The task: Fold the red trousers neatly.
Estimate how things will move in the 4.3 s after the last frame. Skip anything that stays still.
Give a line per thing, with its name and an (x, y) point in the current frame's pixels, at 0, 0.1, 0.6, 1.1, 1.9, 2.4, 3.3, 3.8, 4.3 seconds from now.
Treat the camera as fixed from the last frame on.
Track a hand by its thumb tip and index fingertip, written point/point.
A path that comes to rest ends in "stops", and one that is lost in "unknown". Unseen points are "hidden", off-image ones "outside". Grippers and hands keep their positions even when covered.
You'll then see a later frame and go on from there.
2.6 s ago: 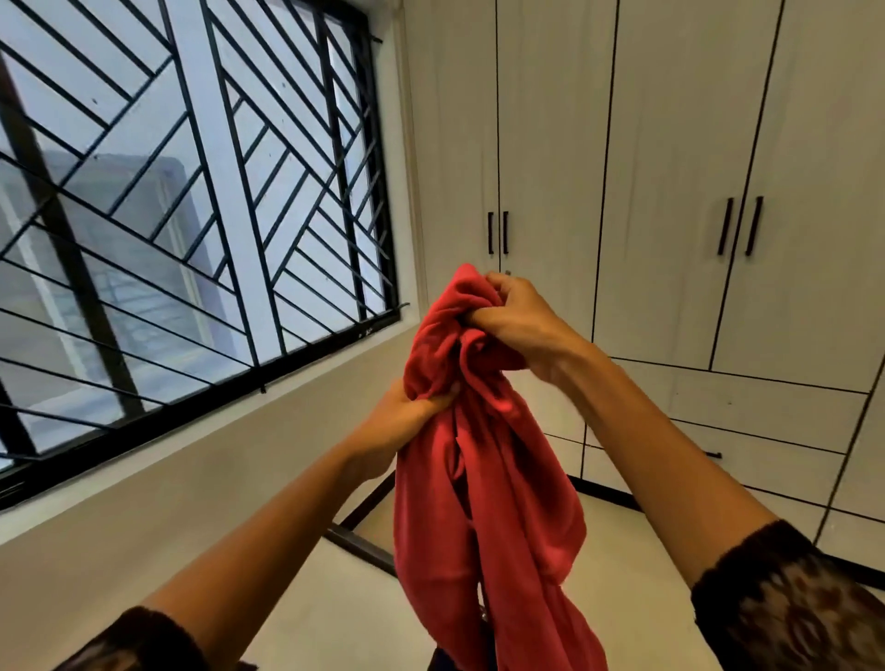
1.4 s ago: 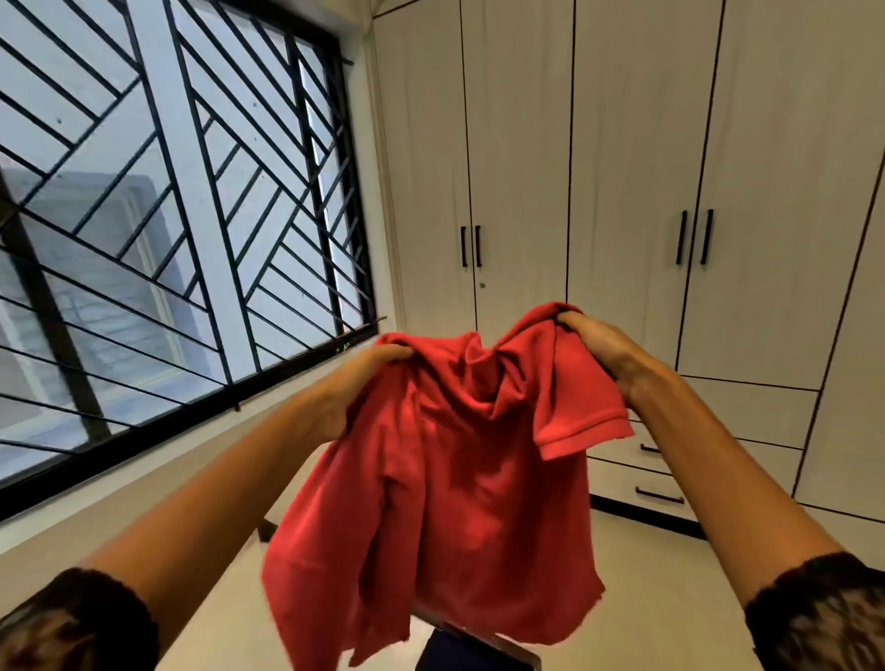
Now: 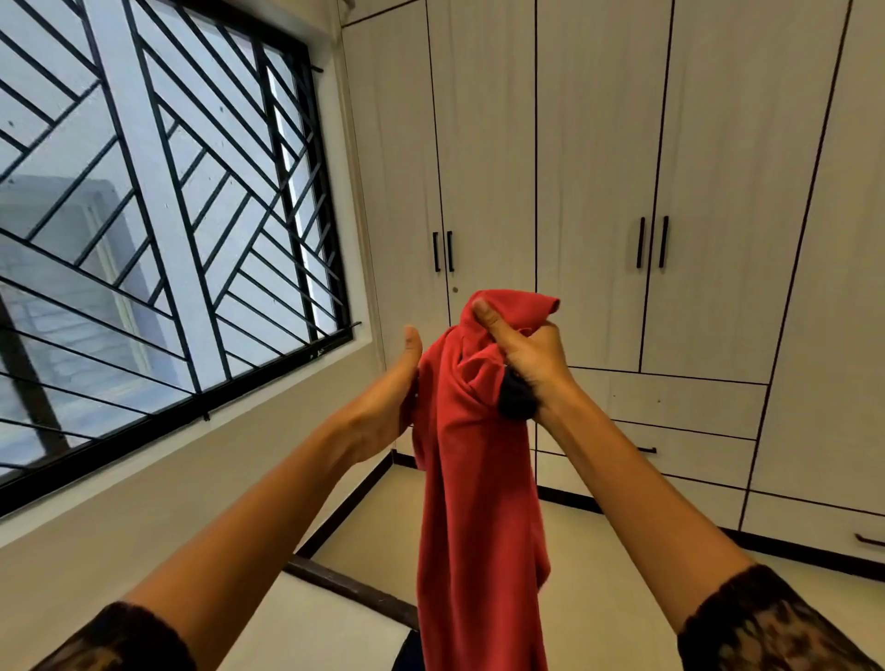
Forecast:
red polo shirt with black logo: (481, 484) (495, 477) (485, 475) (497, 513) (437, 472) (446, 530) (457, 520) (444, 519) (443, 550)
left hand: (432, 331)/(468, 356) (446, 351)/(462, 369) (368, 365)/(354, 364) (423, 369)/(426, 347) (396, 304)/(412, 289) (300, 386)/(285, 390) (264, 385)/(273, 384) (269, 396)/(259, 424) (299, 434)/(295, 458)
right hand: (471, 305)/(482, 326) (484, 293)/(502, 312) (599, 275)/(627, 298) (541, 265)/(553, 286) (484, 437)/(483, 440) (640, 347)/(640, 351) (620, 310)/(591, 309) (590, 411)/(598, 415) (558, 386)/(570, 401)

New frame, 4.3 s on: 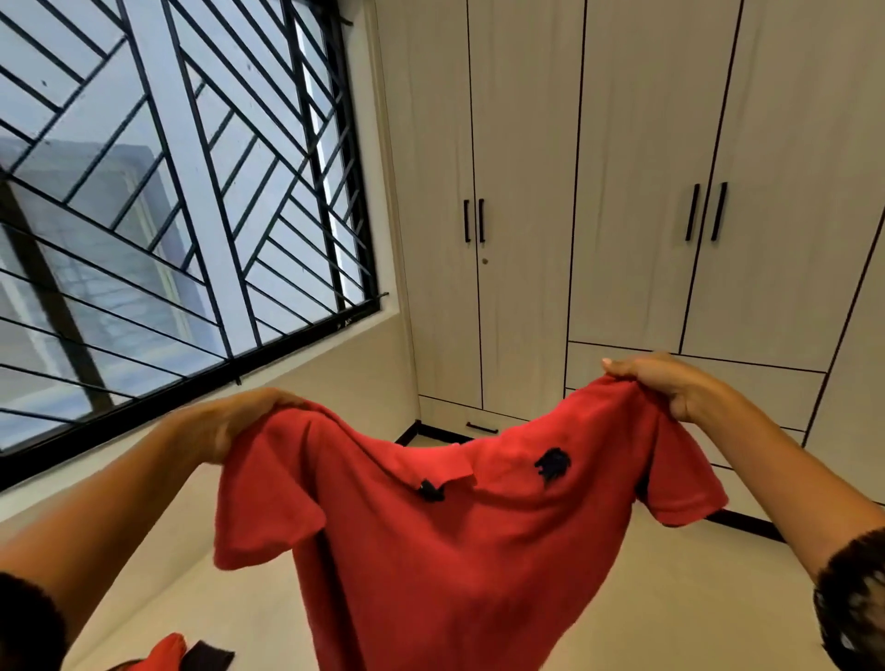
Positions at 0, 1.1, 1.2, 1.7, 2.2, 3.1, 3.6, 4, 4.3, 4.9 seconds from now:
red polo shirt with black logo: (463, 533) (471, 493) (461, 498) (396, 481) (388, 481) (331, 482) (282, 473) (275, 491) (268, 436) (241, 569)
left hand: (318, 406)/(315, 429) (442, 401)/(463, 359) (418, 398)/(455, 364) (366, 357)/(405, 315) (314, 387)/(373, 374) (195, 404)/(215, 383) (117, 410)/(124, 402) (145, 420)/(143, 418) (159, 399)/(170, 401) (139, 626)/(140, 614)
right hand: (596, 367)/(609, 384) (460, 274)/(461, 279) (447, 328)/(472, 285) (359, 535)/(439, 478) (504, 472)/(472, 430) (434, 353)/(428, 348) (371, 346)/(373, 337) (354, 376)/(354, 369) (340, 357)/(342, 353) (320, 582)/(313, 571)

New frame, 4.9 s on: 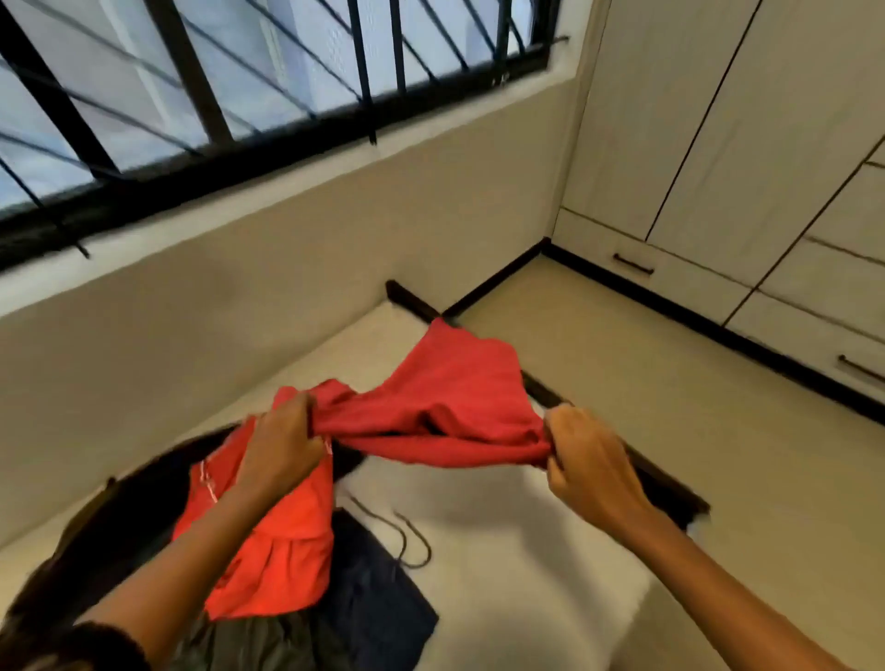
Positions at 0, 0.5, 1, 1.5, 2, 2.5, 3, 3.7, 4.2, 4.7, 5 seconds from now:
red polo shirt with black logo: (442, 401) (444, 558) (444, 559) (453, 575) (454, 575) (450, 562) (446, 548) (450, 547) (451, 561) (465, 577) (466, 564)
left hand: (320, 432)/(316, 414) outside/(320, 659) outside/(459, 665) outside outside (345, 603)/(334, 584) (333, 542)/(335, 536) (325, 601)/(295, 602) (341, 600)/(316, 614) (455, 606)/(447, 578) (462, 630)/(470, 610)
right hand: (560, 452)/(553, 437) outside outside outside outside (421, 657)/(411, 637) (374, 658)/(384, 598) outside/(407, 638) outside/(450, 651) (472, 648)/(481, 610) (491, 636)/(514, 599)

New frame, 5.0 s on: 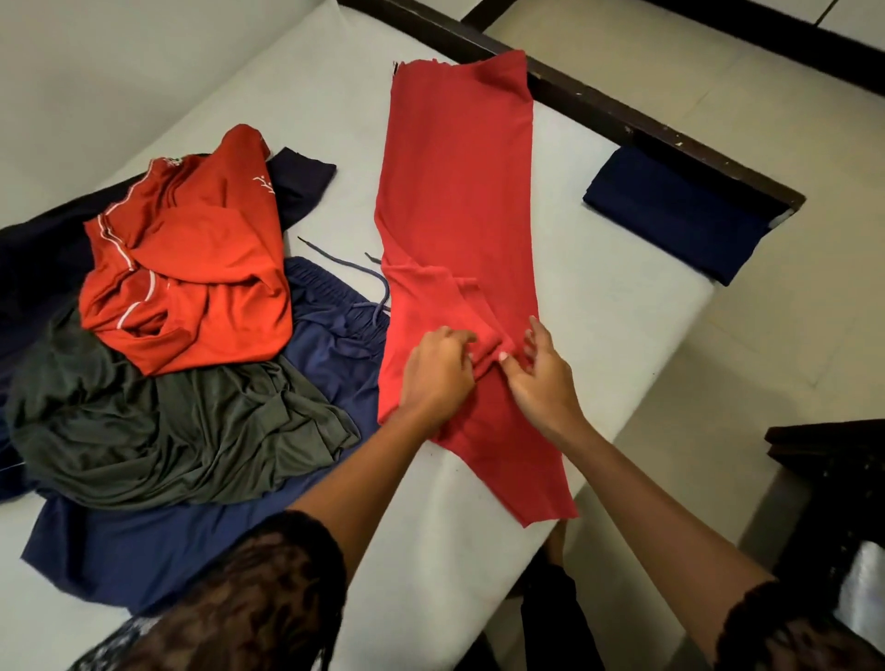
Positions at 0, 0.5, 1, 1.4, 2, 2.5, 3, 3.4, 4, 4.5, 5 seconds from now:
red polo shirt with black logo: (463, 277) (463, 279) (460, 249) (458, 186) (458, 182) (454, 191) (470, 260) (471, 250) (471, 251) (492, 301) (494, 283)
left hand: (463, 351)/(473, 333) (414, 477)/(432, 377) (438, 367)/(460, 356) (397, 218)/(402, 221) (428, 318)/(422, 238) (407, 302)/(413, 242) (406, 341)/(403, 334) (442, 269)/(409, 219) (417, 335)/(422, 316) (445, 285)/(419, 295) (486, 342)/(474, 252)
right hand: (502, 351)/(530, 313) (471, 432)/(467, 384) (525, 395)/(476, 378) (499, 211)/(500, 222) (490, 310)/(459, 253) (497, 287)/(462, 236) (520, 322)/(487, 332) (499, 297)/(495, 244) (522, 340)/(473, 287) (554, 295)/(515, 289) (514, 332)/(507, 269)

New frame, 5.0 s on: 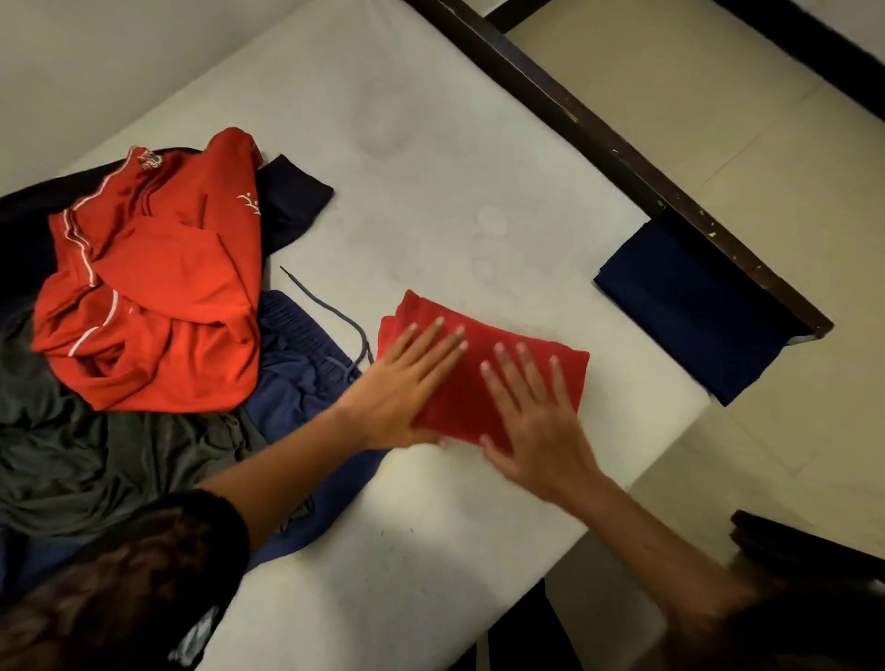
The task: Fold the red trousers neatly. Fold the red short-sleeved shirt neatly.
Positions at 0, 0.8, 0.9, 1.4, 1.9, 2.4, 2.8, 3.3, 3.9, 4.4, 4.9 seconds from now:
red polo shirt with black logo: (477, 374) (491, 310) (511, 261) (603, 105) (569, 168) (538, 150) stops
left hand: (455, 444)/(460, 340) (418, 311)/(463, 274) (458, 237)/(488, 211) (553, 120)/(595, 82) (499, 203)/(554, 155) (465, 29)/outside unknown
right hand: (487, 436)/(493, 363) (540, 342)/(506, 274) (561, 281)/(535, 203) (609, 164)/(602, 123) (550, 243)/(559, 171) (604, 60)/outside unknown

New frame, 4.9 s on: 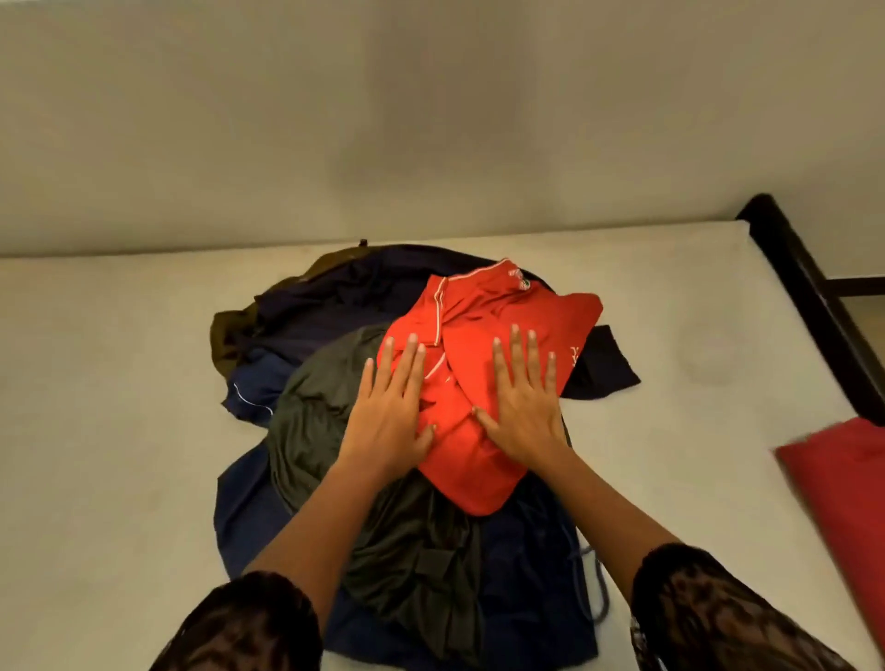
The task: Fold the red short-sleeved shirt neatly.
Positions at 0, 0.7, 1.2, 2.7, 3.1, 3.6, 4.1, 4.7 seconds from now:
orange-red shirt with white trim: (473, 374) (504, 353) hidden hidden hidden hidden hidden hidden
left hand: (428, 443)/(416, 353) (539, 446)/(466, 306) unknown
right hand: (472, 417)/(500, 341) (490, 311)/(478, 287) unknown

